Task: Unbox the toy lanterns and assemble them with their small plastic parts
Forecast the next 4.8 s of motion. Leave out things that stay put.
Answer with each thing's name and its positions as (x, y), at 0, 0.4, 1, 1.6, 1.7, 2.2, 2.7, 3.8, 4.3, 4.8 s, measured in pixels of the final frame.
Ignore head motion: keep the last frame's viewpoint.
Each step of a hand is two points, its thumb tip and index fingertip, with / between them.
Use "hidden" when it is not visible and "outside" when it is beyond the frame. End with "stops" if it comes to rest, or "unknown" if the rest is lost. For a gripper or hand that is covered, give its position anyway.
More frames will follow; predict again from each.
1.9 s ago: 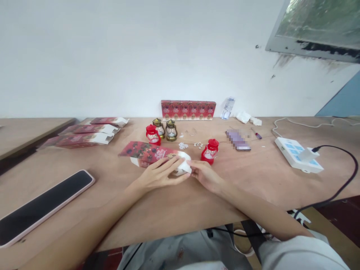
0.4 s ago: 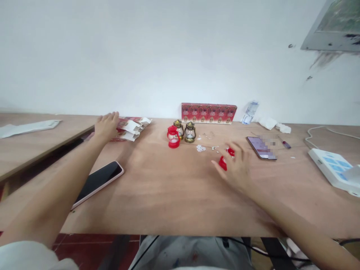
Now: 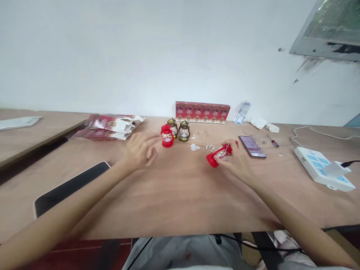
red toy lantern: (219, 155) (205, 150) (189, 156) (193, 166) (189, 159) (170, 151) (176, 157) (176, 156) (177, 159) (183, 169)
thin wire lantern handle: hidden hidden (207, 152) (208, 158) (209, 162) (208, 134) hidden hidden hidden hidden
small white battery cover: hidden (206, 150) hidden hidden hidden (168, 150) (179, 156) (177, 155) (181, 157) (187, 168)
left hand: (154, 147)/(160, 139) (191, 164)/(192, 148) (190, 167)/(181, 158) (187, 166)/(184, 164) (184, 160)/(180, 160) (178, 155)/(168, 147) (181, 161)/(175, 151) (181, 163)/(176, 148) (180, 164)/(179, 149) (188, 181)/(187, 163)
right hand: (217, 156)/(221, 145) (211, 143)/(208, 143) (209, 152)/(207, 153) (210, 152)/(211, 158) (208, 156)/(211, 161) (209, 129)/(209, 132) (187, 150)/(186, 151) (197, 135)/(194, 134) (185, 160)/(180, 161) (192, 165)/(186, 170)

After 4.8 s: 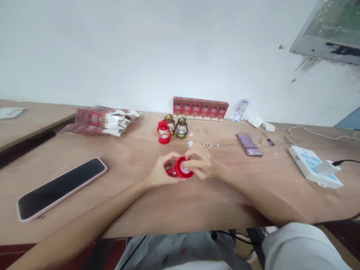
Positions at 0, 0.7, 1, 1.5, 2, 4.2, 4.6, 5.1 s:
red toy lantern: (180, 167) (177, 159) (177, 160) (175, 162) (178, 168) (176, 133) stops
small white battery cover: (185, 167) (192, 143) (191, 144) (191, 144) (191, 144) hidden hidden hidden
left hand: (185, 180)/(184, 161) (182, 169)/(181, 152) (181, 167)/(184, 151) (176, 171)/(183, 156) (179, 176)/(185, 164) (188, 142)/(194, 142) (188, 156)/(190, 156) (185, 167)/(185, 167)
right hand: (190, 163)/(183, 168) (193, 139)/(195, 142) (191, 139)/(191, 141) (183, 172)/(179, 165) (185, 168)/(184, 172) (206, 141)/(208, 141) (200, 115)/(198, 110) (179, 111)/(179, 97)

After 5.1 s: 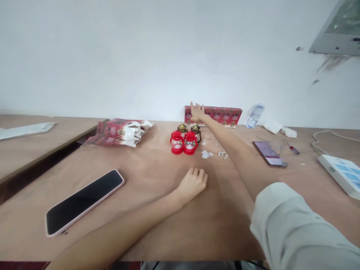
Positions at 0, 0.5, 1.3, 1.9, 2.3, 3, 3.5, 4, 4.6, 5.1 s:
red printed cardboard box: (190, 115) (196, 110) (214, 172) (216, 169) (219, 170) (198, 148) (202, 153) (213, 146) (240, 122) (248, 134)
shiny gold toy lantern: hidden hidden hidden hidden hidden (262, 146) (239, 168) (247, 171) stops
left hand: (201, 179)/(200, 179) (198, 175)/(199, 176) (200, 170)/(196, 160) (198, 171)/(193, 158) (206, 182)/(196, 162) (194, 165)/(183, 153) (196, 172)/(185, 154) (198, 155)/(171, 128) (212, 122)/(213, 102) (214, 147)/(214, 106)
right hand: (191, 119)/(191, 105) (196, 114)/(203, 104) (239, 162)/(232, 153) (228, 167)/(225, 166) (228, 166)/(225, 166) (276, 127)/(276, 130) (245, 153)/(245, 149) (222, 136)/(223, 131) (208, 130)/(216, 121) (226, 139)/(233, 127)

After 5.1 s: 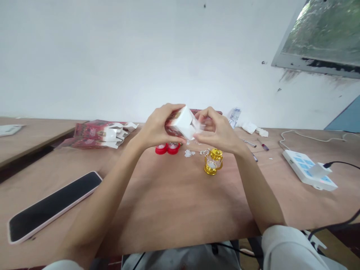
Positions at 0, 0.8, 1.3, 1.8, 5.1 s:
red printed cardboard box: (182, 124) (187, 127) (188, 135) (177, 140) (125, 121)
left hand: (187, 144)/(186, 108) (192, 143)/(192, 113) (192, 146)/(198, 129) (187, 135)/(183, 134) (132, 115)/(134, 109)
right hand: (195, 136)/(200, 125) (201, 122)/(188, 110) (204, 126)/(192, 128) (201, 128)/(200, 124) unknown

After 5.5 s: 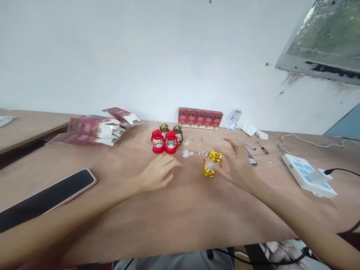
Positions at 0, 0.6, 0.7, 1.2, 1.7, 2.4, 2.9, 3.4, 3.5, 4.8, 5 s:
shiny gold toy lantern: (211, 164) (181, 167) (182, 167) (184, 168) (183, 166) (172, 158) (165, 158) (170, 167) stops
thin wire lantern handle: hidden (189, 171) (192, 172) (205, 162) (204, 171) (200, 143) (199, 143) stops
left hand: (171, 172)/(179, 166) (185, 183)/(182, 169) (184, 182)/(180, 169) (180, 174)/(176, 172) (179, 170)/(176, 169) (171, 163)/(168, 161) (170, 163)/(163, 151) (172, 170)/(170, 156) (172, 172)/(172, 157) (173, 173)/(170, 159) (173, 172)/(171, 160)
right hand: (211, 169)/(211, 151) (192, 178)/(189, 178) (197, 176)/(195, 177) (210, 156)/(212, 161) (203, 163)/(205, 166) (200, 141)/(200, 142) (191, 148)/(189, 145) (171, 170)/(172, 171) (171, 173)/(171, 174) (191, 140)/(188, 137) (186, 150)/(182, 149)

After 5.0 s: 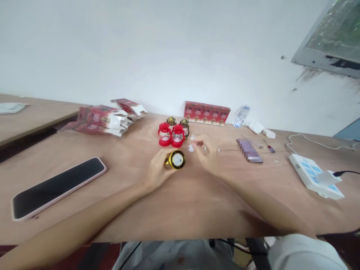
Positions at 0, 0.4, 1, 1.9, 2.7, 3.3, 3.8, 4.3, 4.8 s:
shiny gold toy lantern: (175, 160) (176, 164) (179, 167) (177, 164) (181, 171) (181, 169) (180, 169) (177, 162) (174, 161)
left hand: (180, 165)/(177, 152) (181, 167)/(181, 154) (181, 169)/(183, 156) (182, 168)/(181, 153) (184, 173)/(187, 162) (184, 171)/(187, 161) (185, 172)/(186, 161) (179, 164)/(184, 154) (179, 165)/(190, 163)
right hand: (193, 144)/(189, 142) (186, 164)/(178, 163) (185, 161)/(186, 165) (184, 170)/(180, 164) (184, 173)/(183, 175) (187, 173)/(182, 175) (187, 172)/(185, 174) (186, 166)/(186, 169) (183, 177)/(183, 180)

